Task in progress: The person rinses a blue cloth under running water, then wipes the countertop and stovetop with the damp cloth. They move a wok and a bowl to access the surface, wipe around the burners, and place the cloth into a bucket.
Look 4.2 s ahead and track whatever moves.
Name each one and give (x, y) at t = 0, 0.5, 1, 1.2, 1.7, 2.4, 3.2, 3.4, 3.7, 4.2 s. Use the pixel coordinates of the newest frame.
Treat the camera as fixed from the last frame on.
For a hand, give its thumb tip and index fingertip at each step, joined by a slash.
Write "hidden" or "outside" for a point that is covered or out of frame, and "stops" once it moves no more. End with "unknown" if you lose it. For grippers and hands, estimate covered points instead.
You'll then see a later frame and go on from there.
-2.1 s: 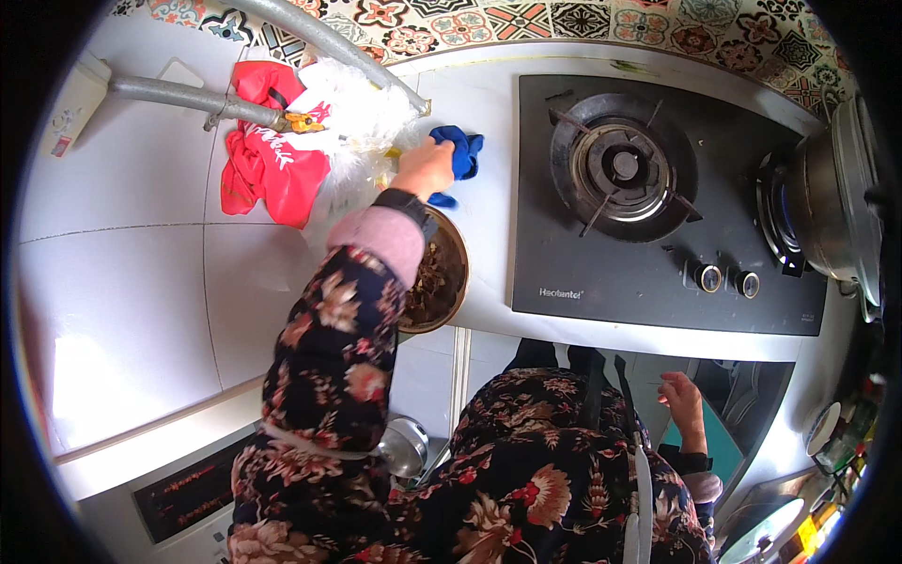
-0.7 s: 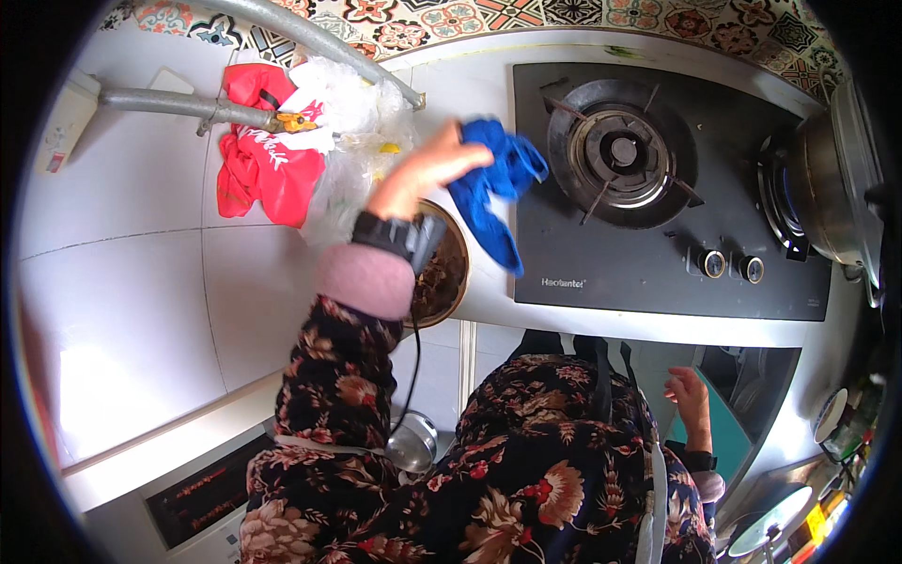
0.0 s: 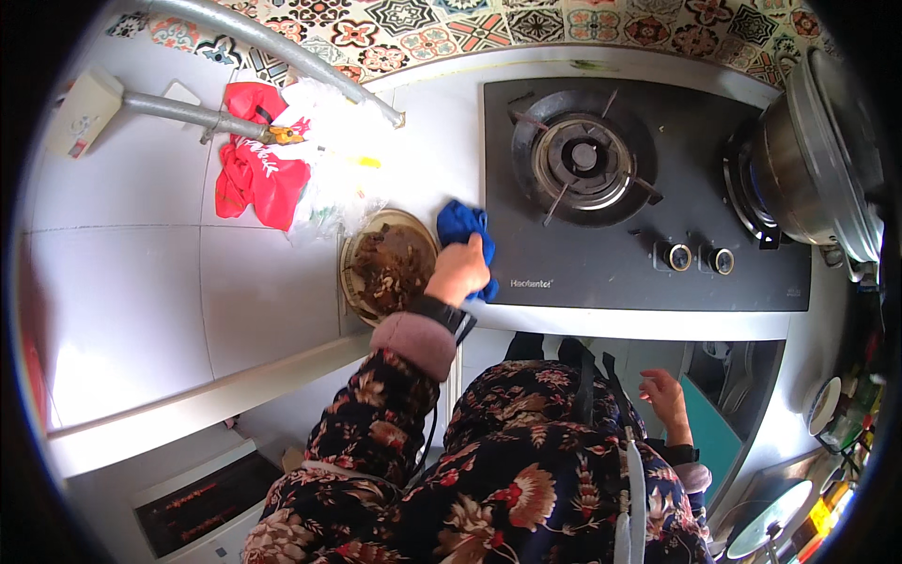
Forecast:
blue cloth: (465, 233) (487, 243) (488, 245) (464, 124) (724, 59) (719, 81) (532, 67) (507, 69) (510, 72) (642, 95)
left hand: (475, 262)/(473, 245) (483, 282)/(475, 254) (475, 265)/(469, 230) (456, 126)/(446, 91) (718, 62)/(716, 30) (708, 106)/(719, 108) (502, 84)/(525, 82) (484, 89)/(502, 83) (500, 65)/(518, 56) (633, 90)/(641, 85)
right hand: (647, 384)/(644, 377) (665, 374)/(661, 365) (662, 362)/(658, 356) (665, 382)/(663, 376) (628, 457)/(627, 452) (619, 453)/(624, 446) (629, 425)/(627, 421) (631, 426)/(628, 422) (624, 432)/(622, 427) (667, 399)/(668, 392)

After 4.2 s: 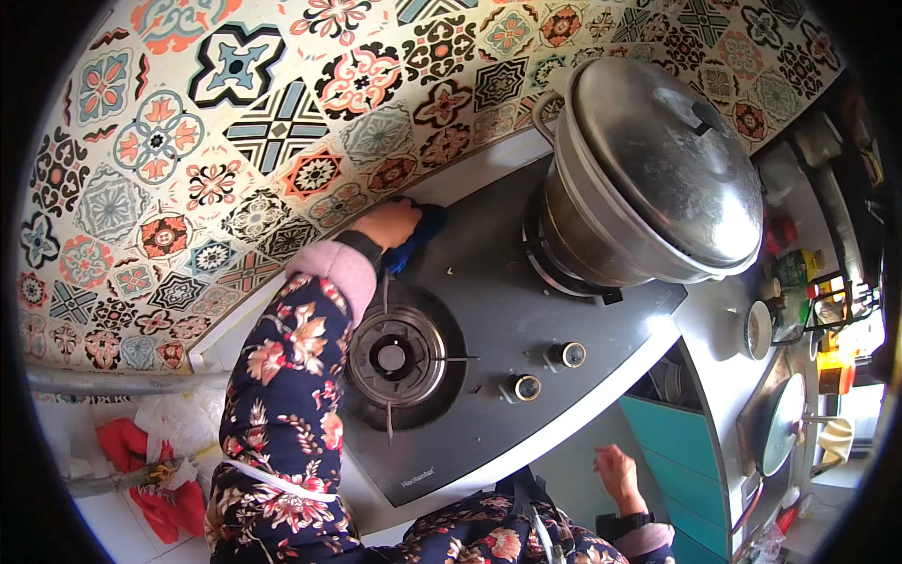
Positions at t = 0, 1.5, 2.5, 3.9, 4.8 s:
blue cloth: (421, 230) (352, 260) (403, 239) (451, 222) (271, 311)
left hand: (411, 232)/(417, 218) (327, 278)/(347, 259) (397, 258)/(401, 244) (461, 256)/(474, 253) (236, 299)/(247, 258)
right hand: (602, 458)/(600, 452) (570, 367)/(578, 344) (619, 376)/(622, 362) (612, 374)/(617, 354) (614, 357)/(615, 339)

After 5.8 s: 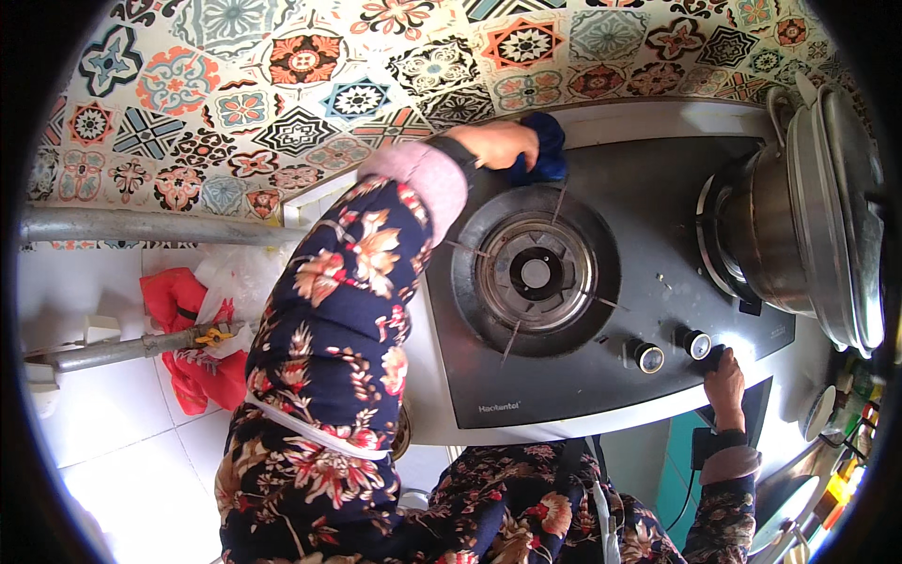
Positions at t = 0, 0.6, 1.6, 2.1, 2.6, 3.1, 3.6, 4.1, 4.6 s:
blue cloth: (543, 148) (415, 184) (429, 198) (384, 230) (383, 232) (425, 317) (394, 208) (409, 232) (411, 222)
left hand: (508, 157)/(527, 166) (394, 202)/(411, 191) (413, 182)/(420, 171) (366, 205)/(372, 190) (371, 219)/(390, 200) (421, 311)/(431, 292) (384, 195)/(376, 183) (404, 234)/(413, 218) (410, 206)/(422, 183)
right hand: (716, 374)/(726, 353) (716, 370)/(725, 349) (716, 371)/(725, 350) (716, 367)/(728, 343) (723, 363)/(733, 343) (718, 352)/(728, 332) (721, 359)/(730, 342) stops

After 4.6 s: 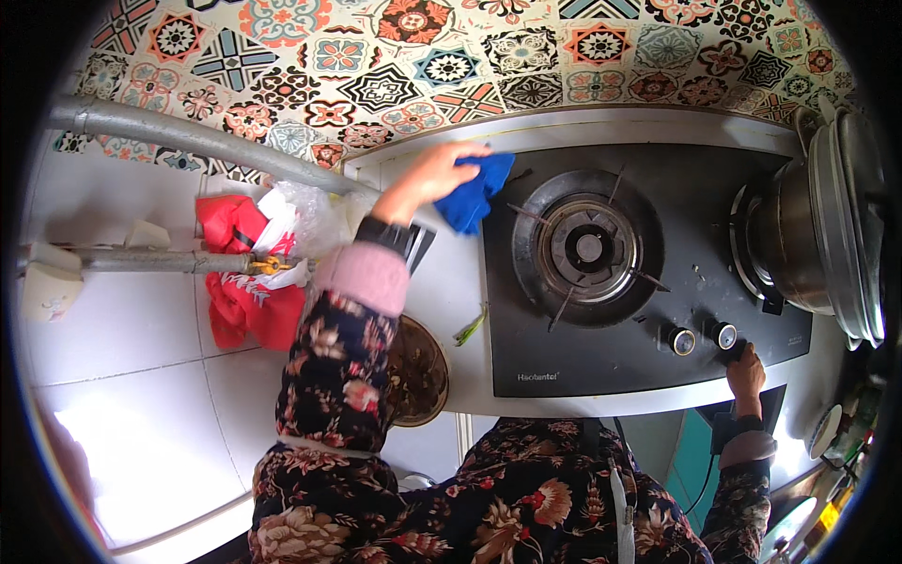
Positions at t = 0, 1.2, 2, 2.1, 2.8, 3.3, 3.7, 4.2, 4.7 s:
blue cloth: (475, 190) (476, 259) (508, 332) (525, 346) (523, 336) (526, 334) (522, 320) (521, 321) (489, 285)
left hand: (477, 175)/(489, 156) (480, 264)/(497, 261) (535, 354)/(545, 354) (549, 366)/(562, 365) (512, 331)/(510, 319) (516, 325)/(514, 312) (513, 309)/(513, 297) (514, 306)/(513, 293) (493, 246)/(489, 228)
right hand: (739, 360)/(747, 348) (737, 353)/(747, 337) (738, 346)/(747, 334) (739, 345)/(747, 332) (737, 350)/(746, 338) (739, 352)/(746, 339) (739, 352)/(747, 339) (737, 353)/(745, 340) (721, 390)/(724, 384)

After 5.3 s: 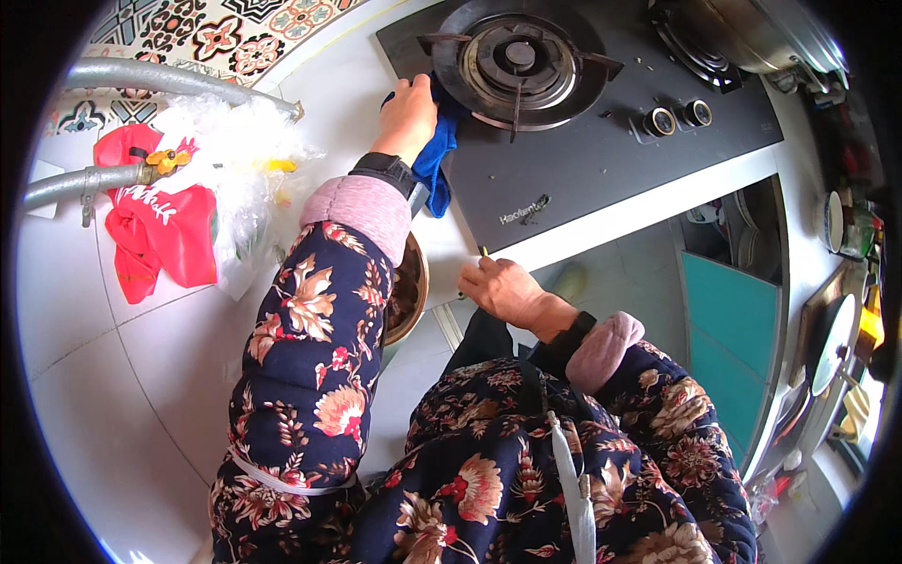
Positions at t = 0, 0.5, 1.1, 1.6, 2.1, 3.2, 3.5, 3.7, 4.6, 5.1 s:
blue cloth: (435, 148) (436, 156) (437, 153) (433, 168) (453, 150) stops
green scallion scrap: (482, 255) (530, 213) (598, 226) (639, 350) (640, 496) hidden hidden hidden hidden hidden
white bucket lined with a red bag: hidden hidden hidden (606, 443) (606, 443) (592, 440) (598, 440) (606, 430) (580, 253) (577, 259)
left hand: (431, 103)/(422, 85) (430, 101)/(422, 85) (429, 105)/(420, 85) (404, 117)/(400, 94) (385, 74)/(384, 59) (616, 370)/(607, 361) (589, 360)/(579, 354) (559, 357)/(550, 354) (494, 348)/(493, 341) (539, 281)/(543, 258)
right hand: (480, 293)/(474, 285) (550, 213)/(544, 205) (601, 235)/(604, 229) (632, 362)/(632, 359) (630, 498)/(630, 498) (570, 430)/(562, 420) (570, 430)/(570, 423) (573, 426)/(571, 421) (581, 297)/(588, 289) (655, 369)/(646, 372)

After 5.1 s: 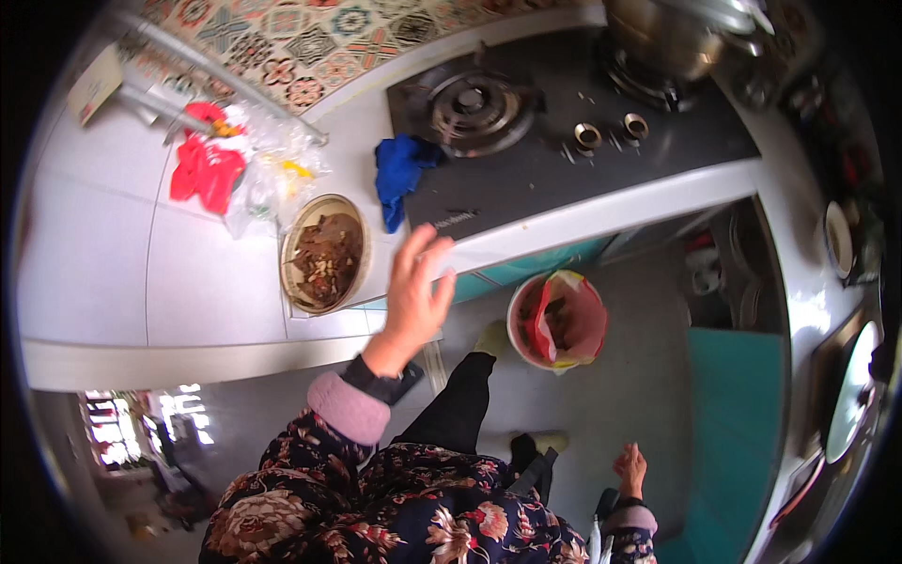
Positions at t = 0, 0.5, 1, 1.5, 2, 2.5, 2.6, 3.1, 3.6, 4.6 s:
blue cloth: (399, 172) (434, 167) (495, 229) (562, 296) (569, 334) (567, 329) (570, 343) (576, 342) (495, 254) (549, 190)
left hand: (449, 273)/(448, 246) (429, 172)/(430, 153) (488, 240)/(497, 216) (542, 300)/(566, 282) (559, 319)/(569, 301) (568, 317)/(573, 316) (567, 313)/(573, 315) (577, 309)/(575, 309) (466, 205)/(467, 207) (539, 202)/(559, 189)
right hand: (632, 445)/(622, 448) (618, 447)/(613, 446) (651, 408)/(647, 403) (648, 452)/(645, 447) (626, 400)/(626, 389) (583, 350)/(589, 329) (609, 354)/(608, 340) (628, 387)/(619, 385) (636, 384)/(630, 384) (620, 428)/(614, 427)

